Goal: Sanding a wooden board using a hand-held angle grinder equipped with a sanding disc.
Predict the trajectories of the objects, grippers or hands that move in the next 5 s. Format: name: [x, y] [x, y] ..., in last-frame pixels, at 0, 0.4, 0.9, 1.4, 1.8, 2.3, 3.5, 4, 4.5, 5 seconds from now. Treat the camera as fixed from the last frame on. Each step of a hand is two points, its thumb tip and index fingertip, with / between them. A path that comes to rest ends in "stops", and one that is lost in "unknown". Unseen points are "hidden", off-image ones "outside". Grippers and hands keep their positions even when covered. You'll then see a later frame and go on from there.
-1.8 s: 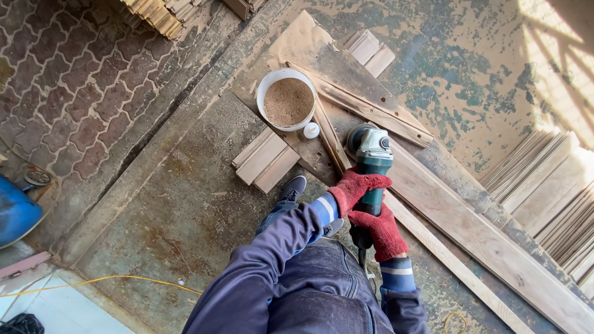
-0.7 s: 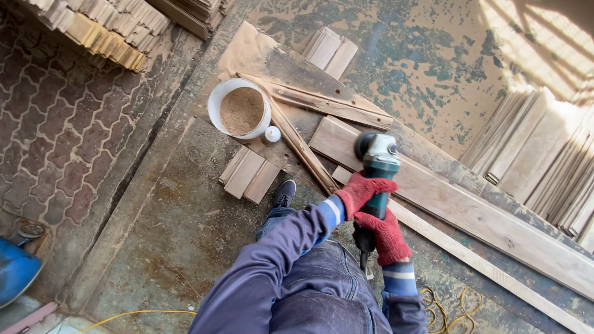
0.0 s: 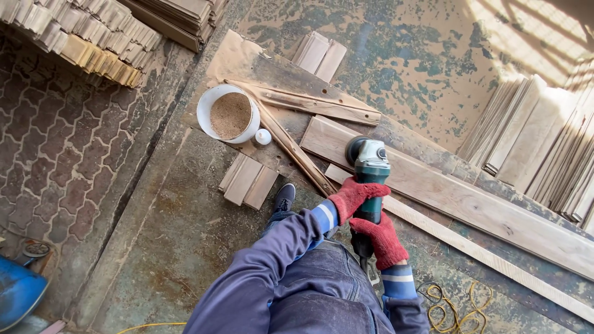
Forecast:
teal angle grinder with sanding disc: [370, 186] [366, 179] [380, 186] [390, 196] [334, 180] [375, 195] [325, 173] [382, 201] [346, 181] [338, 178]
left hand: [388, 191]/[377, 184] [382, 184]/[373, 177] [397, 189]/[385, 182] [406, 202]/[401, 196] [341, 181]/[340, 177] [391, 202]/[385, 195] [341, 174]/[333, 170] [395, 209]/[391, 202] [362, 185]/[353, 180] [336, 173]/[342, 176]
right hand: [345, 224]/[356, 219] [339, 219]/[351, 212] [352, 220]/[364, 216] [372, 228]/[372, 225] [317, 222]/[329, 214] [355, 232]/[359, 227] [310, 217]/[322, 208] [361, 233]/[362, 228] [328, 223]/[336, 216] [316, 221]/[328, 215]

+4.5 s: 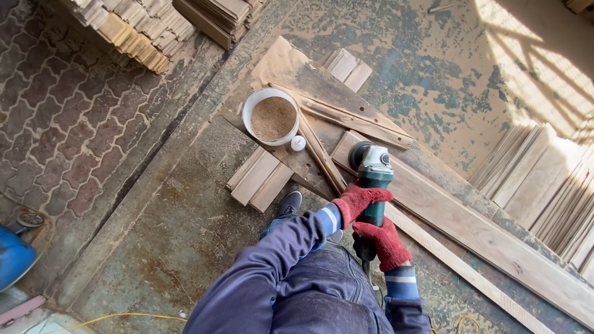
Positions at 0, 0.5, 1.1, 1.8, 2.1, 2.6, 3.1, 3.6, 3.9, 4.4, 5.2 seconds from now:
teal angle grinder with sanding disc: [373, 190] [367, 186] [417, 213] [376, 182] [366, 175] [432, 223] [402, 196] [355, 176] [374, 183] [430, 216] [369, 179]
left hand: [389, 196]/[378, 191] [366, 180]/[370, 185] [435, 221]/[428, 214] [391, 186]/[381, 179] [378, 178]/[369, 172] [449, 233]/[440, 226] [419, 202]/[408, 194] [370, 179]/[360, 173] [391, 186]/[380, 179] [447, 226]/[437, 219] [370, 171]/[371, 177]
right hand: [351, 229]/[358, 223] [342, 225]/[352, 221] [396, 239]/[391, 236] [352, 218]/[360, 213] [348, 213]/[357, 209] [406, 241]/[399, 240] [375, 225]/[379, 221] [340, 213]/[349, 210] [351, 216]/[361, 214] [405, 237]/[399, 235] [349, 214]/[357, 209]

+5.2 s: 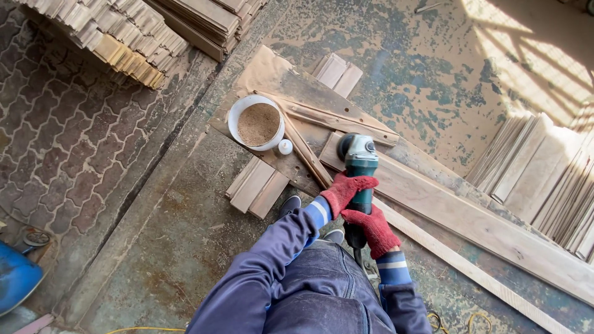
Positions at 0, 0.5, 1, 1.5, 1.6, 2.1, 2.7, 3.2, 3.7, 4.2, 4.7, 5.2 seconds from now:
teal angle grinder with sanding disc: [360, 180] [432, 218] [430, 218] [360, 179] [355, 175] [415, 210] [386, 196] [360, 197] [446, 243] [409, 222] [357, 199] [467, 241]
left hand: [362, 172]/[363, 179] [449, 226]/[435, 215] [450, 226]/[434, 214] [373, 183]/[366, 179] [370, 177]/[357, 171] [435, 217]/[421, 209] [405, 202]/[392, 193] [380, 196]/[366, 191] [460, 255]/[446, 240] [426, 234]/[411, 220] [378, 203]/[361, 196] [480, 248]/[466, 239]
right hand: [341, 216]/[350, 211] [401, 242]/[406, 241] [404, 244]/[407, 243] [348, 213]/[354, 211] [343, 210]/[350, 207] [388, 237]/[392, 236] [362, 228]/[369, 225] [346, 232]/[356, 224] [419, 261]/[422, 260] [382, 251]/[387, 247] [344, 233]/[353, 226] [440, 266]/[442, 262]

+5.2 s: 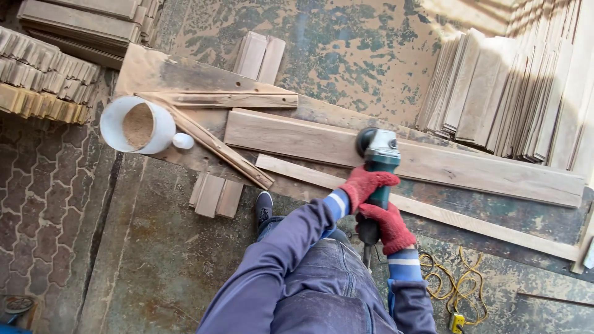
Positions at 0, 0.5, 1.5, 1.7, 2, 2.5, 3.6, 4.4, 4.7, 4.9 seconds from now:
teal angle grinder with sanding disc: [379, 176] [395, 184] [308, 177] [310, 182] [337, 185] [371, 189] [394, 196] [381, 187] [334, 180] [339, 182]
long wide wooden board: [408, 160] [408, 160] [374, 166] [380, 170] [415, 186] [400, 175] stops
left hand: [393, 179]/[384, 174] [413, 191]/[398, 182] [315, 184]/[316, 170] [320, 182]/[320, 172] [347, 184]/[347, 178] [392, 196]/[376, 188] [410, 204]/[396, 194] [399, 194]/[384, 185] [352, 183]/[339, 179] [358, 187]/[344, 181]
right hand: [353, 211]/[361, 205] [374, 220]/[379, 214] [411, 165]/[437, 154] [420, 168]/[442, 159] [425, 190]/[449, 181] [358, 230]/[369, 218] [370, 233]/[381, 225] [358, 227]/[369, 219] [325, 221]/[337, 210] [327, 223]/[339, 213]

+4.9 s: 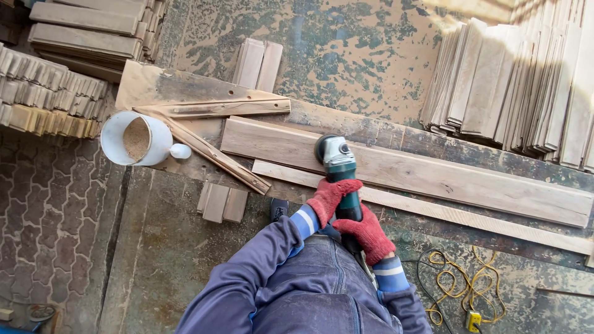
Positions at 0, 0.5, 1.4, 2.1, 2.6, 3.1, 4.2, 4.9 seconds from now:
teal angle grinder with sanding disc: [343, 181] [367, 193] [350, 197] [324, 179] [359, 181] [407, 201] [359, 189] [379, 195]
left hand: [363, 186]/[350, 179] [380, 201]/[376, 194] [368, 201]/[359, 193] [343, 181]/[332, 176] [379, 188]/[366, 180] [423, 211]/[417, 208] [378, 196]/[364, 184] [395, 204]/[382, 193]
right hand: [331, 223]/[343, 212] [352, 233]/[355, 226] [334, 236]/[346, 229] [314, 221]/[327, 211] [345, 223]/[358, 216] [386, 240]/[385, 235] [337, 233]/[350, 226] [357, 226]/[365, 223]

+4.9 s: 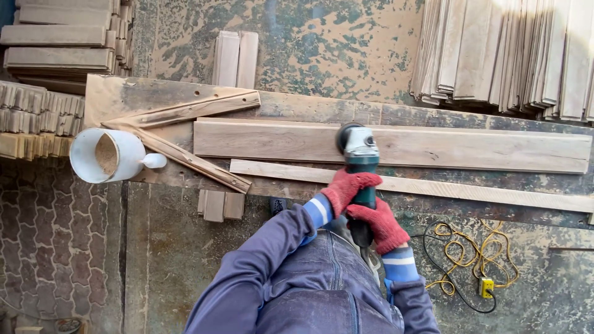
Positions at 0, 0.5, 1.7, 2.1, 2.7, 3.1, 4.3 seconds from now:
teal angle grinder with sanding disc: [362, 173] [371, 181] [401, 184] [388, 179] [296, 168] [315, 168] [331, 214]
long wide wooden board: [396, 147] [396, 147] [396, 147] [396, 147] [354, 140] [394, 150] [370, 147]
left hand: [380, 181]/[368, 170] [391, 190]/[379, 181] [421, 192]/[407, 182] [395, 184]/[399, 182] [304, 173]/[308, 161] [323, 171]/[327, 163] [204, 151]/[201, 141]
right hand: [342, 210]/[352, 205] [354, 219]/[363, 213] [380, 220]/[387, 214] [384, 212]/[385, 211] [380, 131]/[407, 109] [412, 140]/[440, 124] [312, 231]/[325, 213]

